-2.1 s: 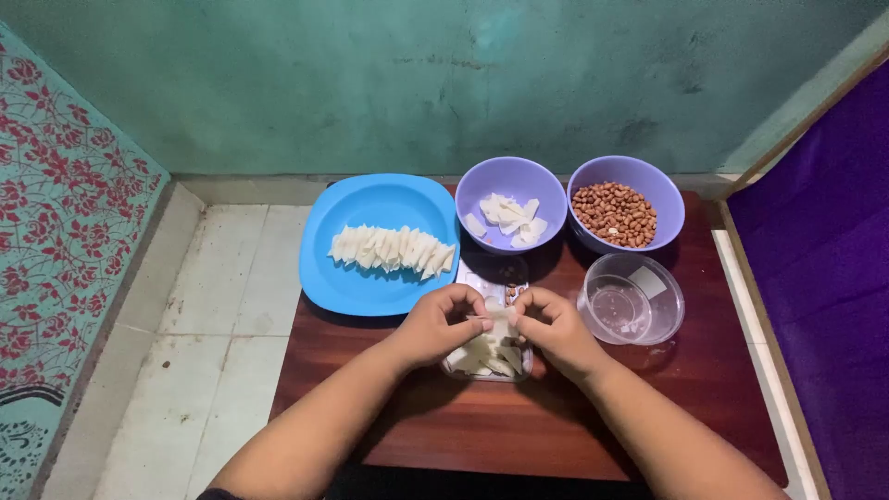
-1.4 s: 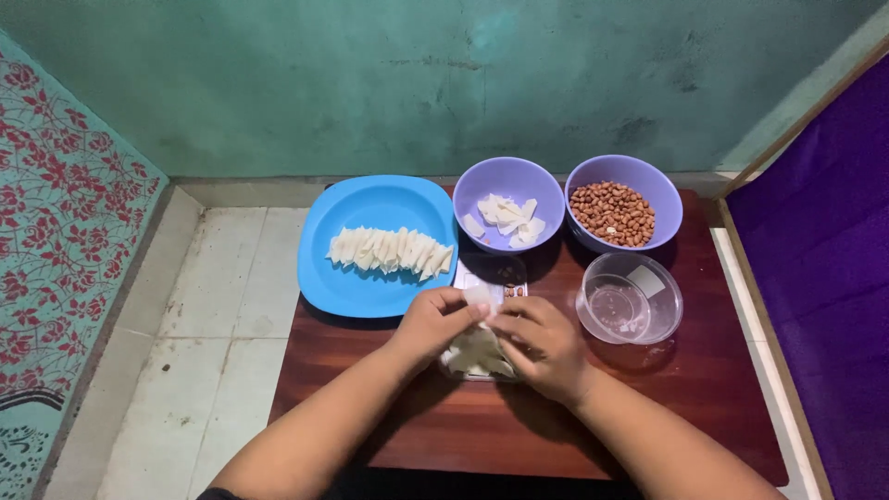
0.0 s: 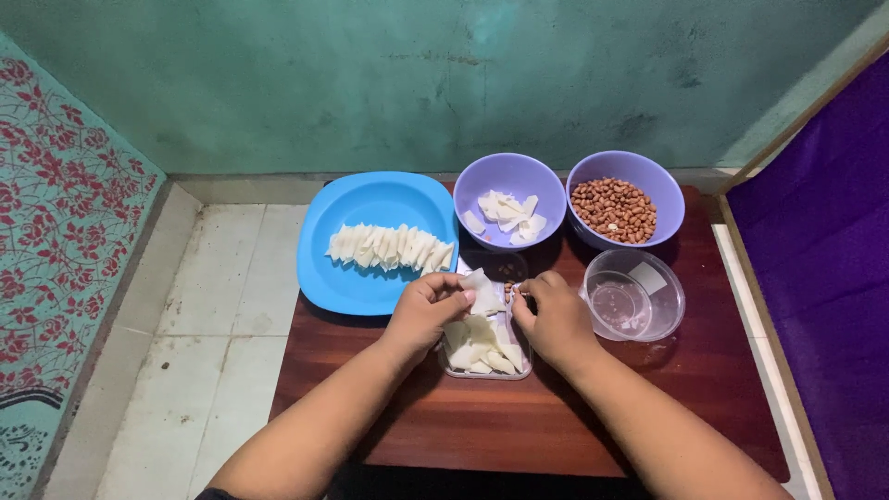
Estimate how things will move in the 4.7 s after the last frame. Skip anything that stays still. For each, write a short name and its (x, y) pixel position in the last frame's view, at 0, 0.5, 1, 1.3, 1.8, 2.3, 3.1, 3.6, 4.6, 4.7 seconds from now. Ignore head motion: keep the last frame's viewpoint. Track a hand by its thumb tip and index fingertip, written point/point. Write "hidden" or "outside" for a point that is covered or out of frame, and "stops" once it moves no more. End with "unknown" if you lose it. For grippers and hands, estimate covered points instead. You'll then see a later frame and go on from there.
small brown peanut: (515, 289) (493, 315) hidden hidden hidden hidden hidden hidden hidden hidden
left hand: (471, 296)/(470, 285) (483, 311)/(481, 305) (483, 321)/(482, 320) (484, 322)/(485, 318) (483, 323)/(479, 326) (482, 322)/(482, 315) (484, 302)/(482, 312) (480, 323)/(480, 319) (485, 324)/(486, 314) (484, 325)/(486, 314)
right hand: (518, 298)/(524, 294) (499, 320)/(497, 313) (497, 317)/(497, 314) (496, 320)/(494, 316) (494, 324)/(496, 318) (495, 327)/(495, 318) (491, 325)/(488, 321) (497, 325)/(496, 317) stops

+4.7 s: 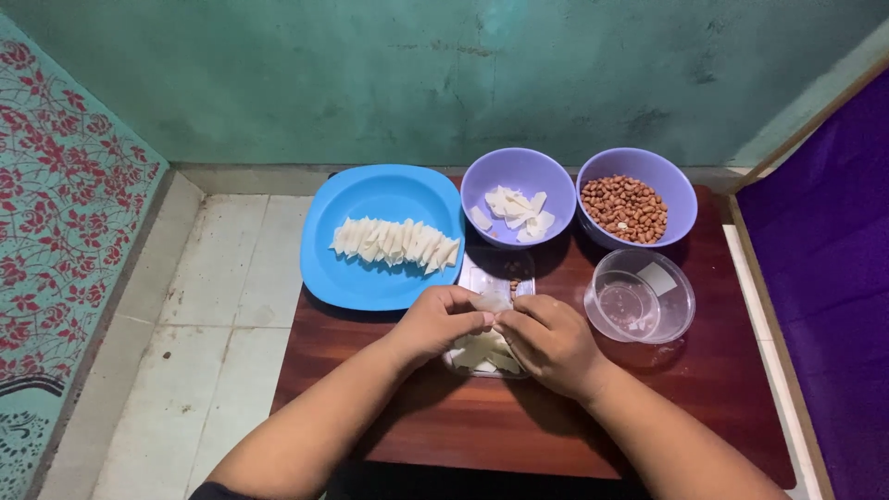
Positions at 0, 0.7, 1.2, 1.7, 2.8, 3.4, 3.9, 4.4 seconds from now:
right hand: (502, 322)/(502, 317) (508, 324)/(509, 321) (505, 319)/(501, 318) (506, 316)/(503, 313) (504, 315)/(509, 317) (505, 314)/(501, 308) (586, 304)/(619, 248) (539, 324)/(542, 265)

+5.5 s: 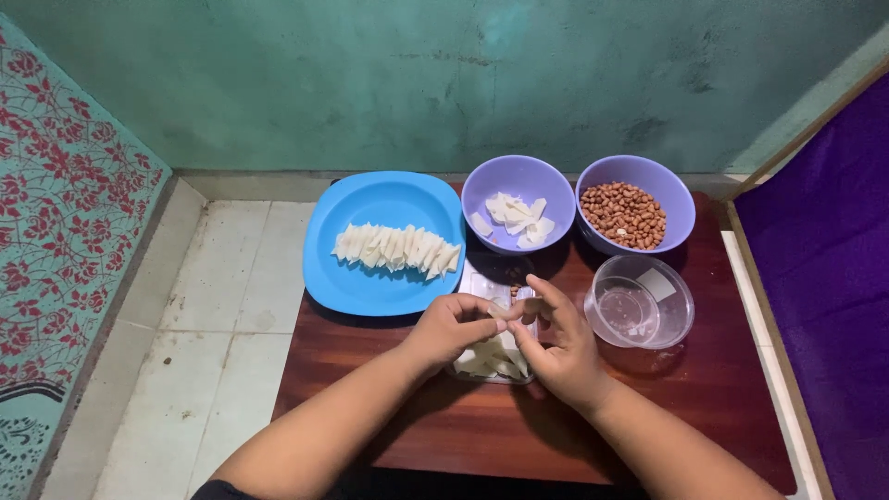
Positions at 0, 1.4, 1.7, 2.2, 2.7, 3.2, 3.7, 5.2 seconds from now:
thin white pastry wrapper: (501, 314) (504, 318) (502, 319) (502, 321) (499, 320) (426, 263) (351, 243) (341, 247)
left hand: (496, 329)/(498, 319) (498, 323)/(500, 311) (495, 326)/(497, 313) (498, 329)/(499, 312) (493, 334)/(496, 318) (422, 266)/(424, 256) (346, 246)/(346, 238) (447, 341)/(449, 328)
right hand: (512, 328)/(530, 275) (511, 330)/(524, 284) (509, 330)/(527, 278) (511, 330)/(527, 275) (511, 337)/(512, 284) (504, 328)/(516, 276) (499, 332)/(508, 277) (517, 321)/(508, 314)

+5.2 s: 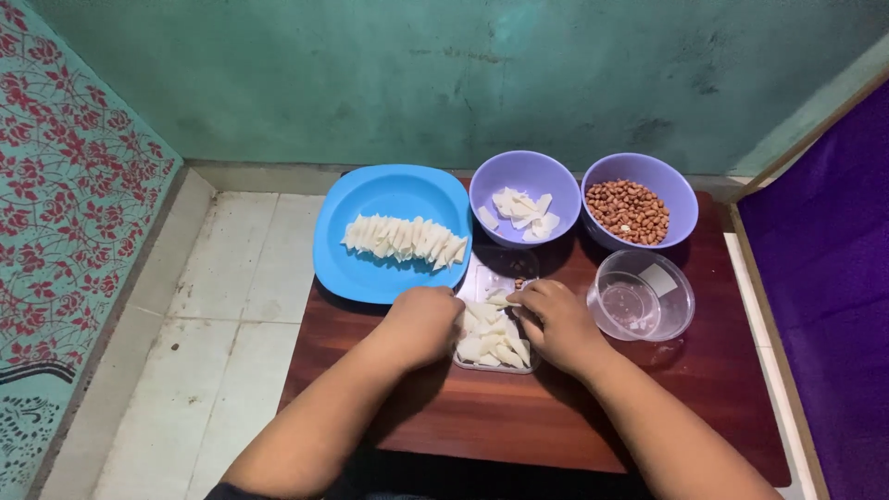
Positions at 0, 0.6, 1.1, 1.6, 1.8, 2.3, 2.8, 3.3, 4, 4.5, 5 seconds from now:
thin white pastry wrapper: hidden (498, 311) (503, 304) (485, 319) (485, 322) (501, 309) (500, 310) (502, 314) (497, 313) (491, 320) (470, 301)
left hand: (451, 329)/(454, 316) (482, 308)/(482, 308) (486, 308)/(489, 304) (465, 317)/(473, 305) (465, 312)/(472, 302) (491, 320)/(494, 307) (490, 311)/(496, 307) (495, 316)/(498, 301) (488, 308)/(494, 285) (449, 317)/(460, 310) (462, 296)/(465, 289)
right hand: (521, 311)/(512, 304) (514, 312)/(503, 309) (513, 320)/(515, 325) (495, 353)/(502, 347) (504, 329)/(502, 326) (512, 314)/(506, 307) (508, 330)/(504, 324) (509, 325)/(508, 323) (517, 313)/(506, 301) (516, 311)/(513, 303) (519, 310)/(517, 305)

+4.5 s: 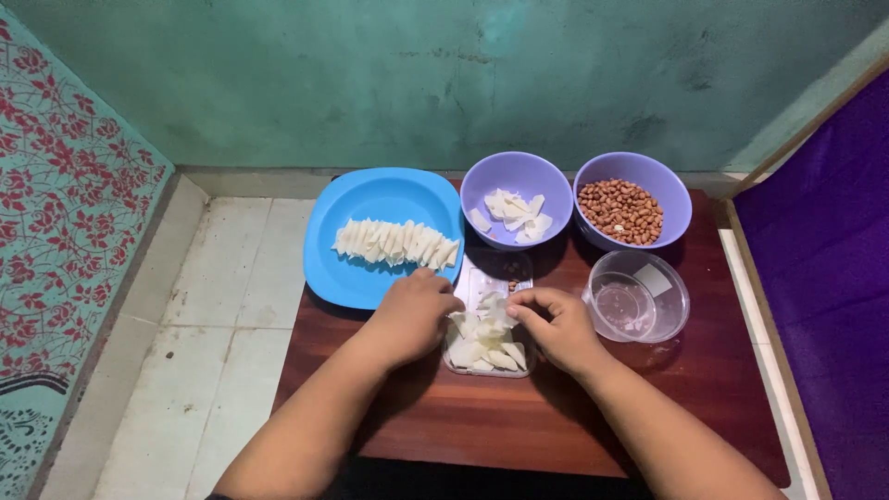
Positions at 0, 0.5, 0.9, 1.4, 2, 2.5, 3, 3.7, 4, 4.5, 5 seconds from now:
thin white pastry wrapper: (486, 321) (464, 303) (479, 304) (472, 317) hidden hidden (486, 308) (498, 303) (489, 293) stops
left hand: (444, 318)/(455, 311) (455, 298)/(458, 290) (469, 304)/(478, 292) (455, 311)/(461, 302) (460, 315)/(461, 301) (465, 307)/(468, 304) (473, 305)/(474, 288) (492, 317)/(492, 308) (475, 292)/(479, 287) stops
right hand: (511, 311)/(508, 303) (514, 310)/(511, 304) (498, 330)/(499, 311) (507, 322)/(507, 315) (505, 342)/(497, 338) (519, 321)/(505, 307) (516, 326)/(498, 308) (511, 310)/(505, 307) (523, 299)/(518, 297) (515, 306)/(515, 303) (520, 306)/(519, 305)

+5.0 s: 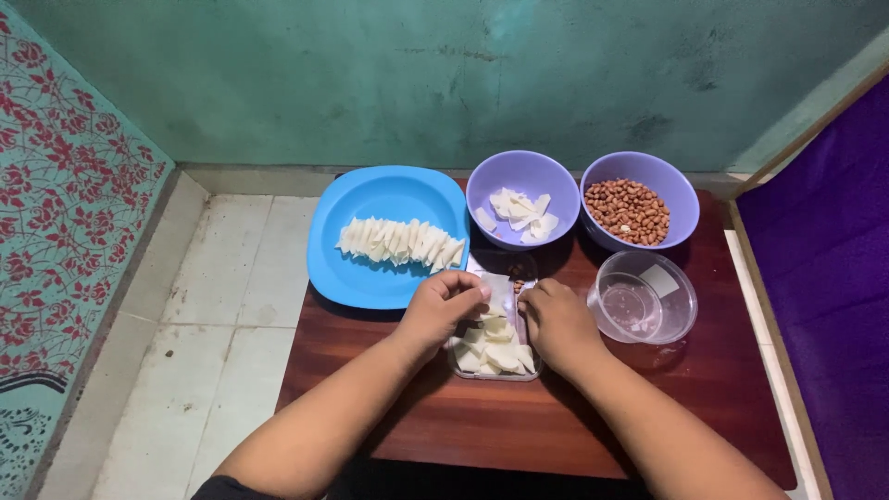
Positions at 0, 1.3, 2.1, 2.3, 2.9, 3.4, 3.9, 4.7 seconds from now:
thin white pastry wrapper: (496, 292) (503, 299) (504, 307) (503, 308) (502, 306) (499, 311) (505, 316) (503, 317)
left hand: (485, 293)/(485, 289) (495, 312)/(496, 309) (499, 321)/(500, 309) (497, 320)/(501, 309) (497, 318)/(497, 306) (496, 322)/(498, 311) (498, 324)/(505, 314) (491, 318)/(495, 315)
right hand: (524, 306)/(523, 305) (509, 316)/(504, 316) (506, 317)/(507, 316) (506, 318)/(515, 309) (508, 323)/(511, 319) (509, 322)/(507, 316) (507, 319)/(516, 314) (516, 315)/(514, 300)

